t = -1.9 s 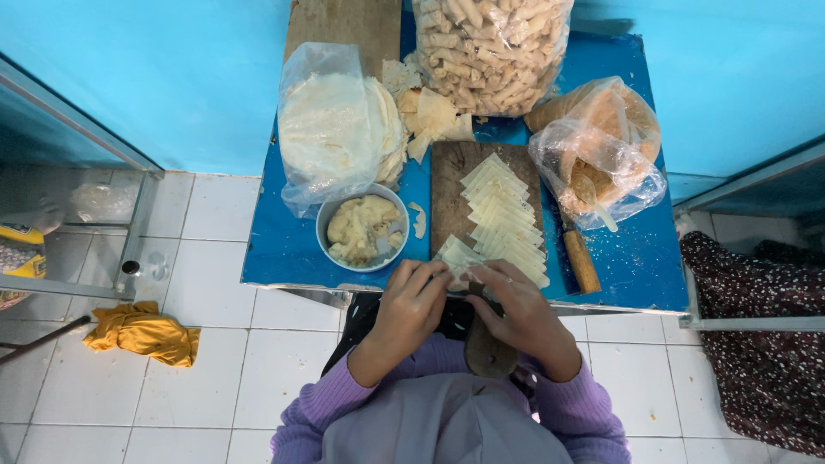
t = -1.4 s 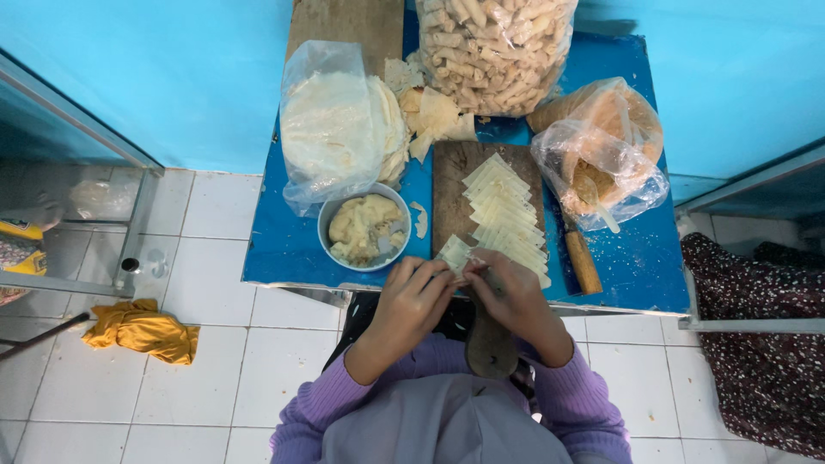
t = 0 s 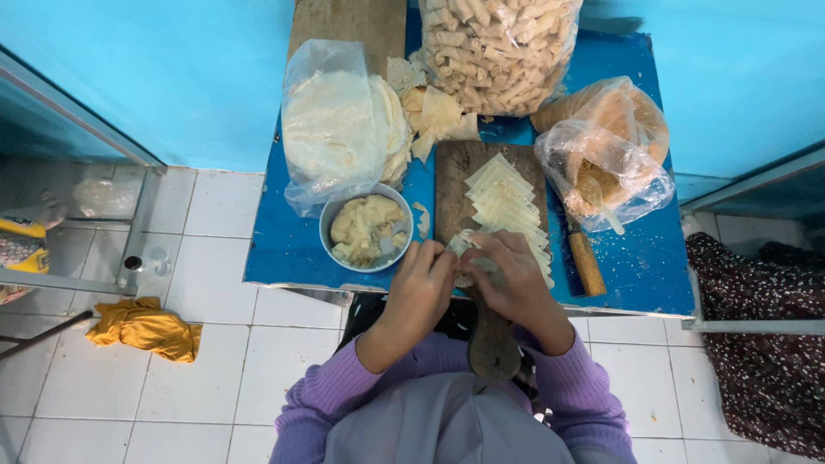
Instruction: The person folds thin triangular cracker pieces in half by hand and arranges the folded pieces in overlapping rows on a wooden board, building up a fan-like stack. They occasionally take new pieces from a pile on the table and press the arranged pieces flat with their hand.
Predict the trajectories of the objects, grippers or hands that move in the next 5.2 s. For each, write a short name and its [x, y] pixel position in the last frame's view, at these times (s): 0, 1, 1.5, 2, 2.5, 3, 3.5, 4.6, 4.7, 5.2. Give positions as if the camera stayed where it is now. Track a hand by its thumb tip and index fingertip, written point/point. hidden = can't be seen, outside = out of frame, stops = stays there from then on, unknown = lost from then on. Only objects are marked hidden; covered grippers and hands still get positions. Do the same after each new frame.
small square pastry wrapper: [462, 247] [483, 235] [511, 235] hidden hidden hidden hidden hidden hidden hidden
small white plastic spoon: [605, 209] [605, 209] [605, 209] [605, 209] [605, 209] [612, 193] [614, 195] [609, 195] [614, 194] [571, 232]
left hand: [451, 271]/[454, 259] [460, 269]/[454, 233] [461, 285]/[447, 249] [448, 278]/[432, 247] [441, 272]/[434, 271] [481, 251]/[472, 245] [442, 266]/[439, 252] [441, 269]/[439, 254] [440, 269]/[439, 254] [435, 270]/[433, 251]
right hand: [468, 267]/[470, 235] [493, 243]/[511, 203] [506, 247]/[499, 183] outside [597, 224]/[624, 206] [610, 194]/[627, 177] [614, 195]/[623, 182] [625, 189]/[630, 182] [634, 194]/[640, 187] [610, 236]/[613, 226]

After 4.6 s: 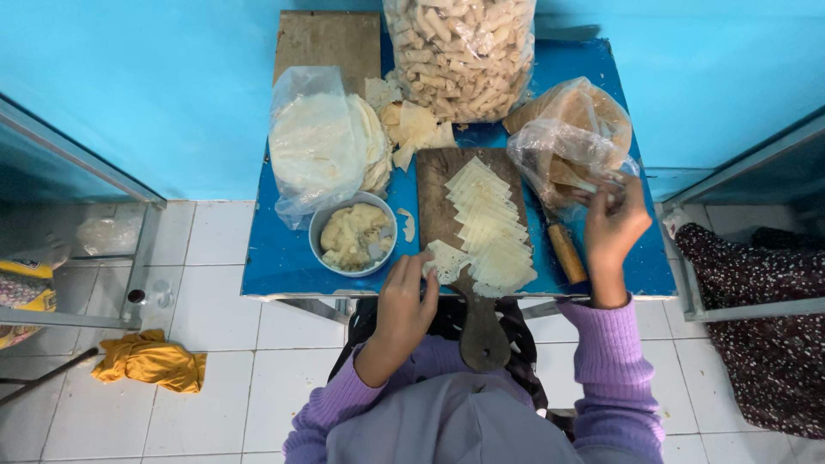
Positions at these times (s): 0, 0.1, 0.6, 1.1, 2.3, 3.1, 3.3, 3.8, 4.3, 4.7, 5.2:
small white plastic spoon: [586, 188] [591, 187] [553, 226] [478, 261] [578, 197] stops
left hand: [432, 272]/[430, 257] [431, 272]/[429, 257] [427, 274]/[423, 255] [430, 269]/[421, 251] [435, 274]/[436, 262] [441, 283]/[444, 271] [439, 279]/[441, 262] [441, 285]/[441, 269] [440, 283]/[441, 272] [437, 275]/[442, 266] [441, 277]/[444, 264]
right hand: [602, 183]/[605, 175] [611, 187]/[615, 179] [591, 227]/[593, 218] [504, 267]/[511, 253] [481, 270]/[487, 241] [460, 269]/[459, 241] [455, 275]/[455, 246] [462, 286]/[452, 260] [461, 288]/[456, 256] [455, 269]/[455, 240] [455, 277]/[455, 255]

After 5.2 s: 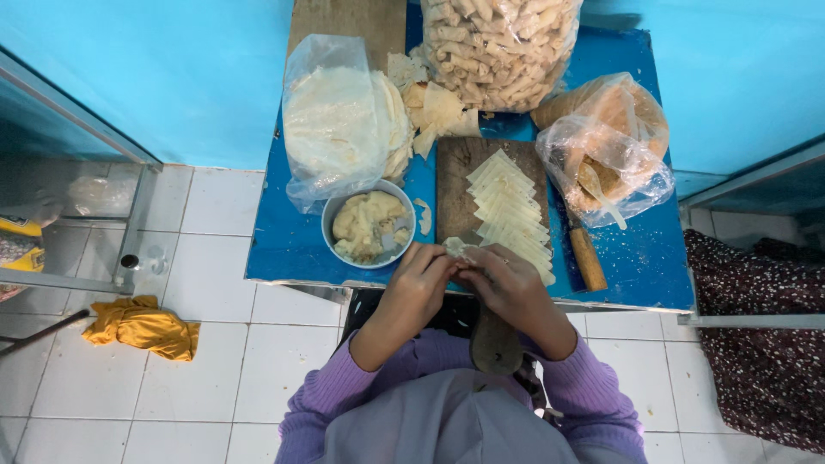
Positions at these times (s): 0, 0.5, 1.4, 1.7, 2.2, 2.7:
left hand: [451, 271]/[455, 259] [449, 264]/[454, 253] [448, 275]/[450, 252] [440, 274]/[449, 256] [436, 260]/[439, 232] [464, 266]/[451, 230]
right hand: [465, 272]/[467, 251] [466, 257]/[465, 226] [462, 271]/[462, 237] [464, 264]/[464, 240] [461, 262]/[454, 231] [483, 255]/[489, 208]

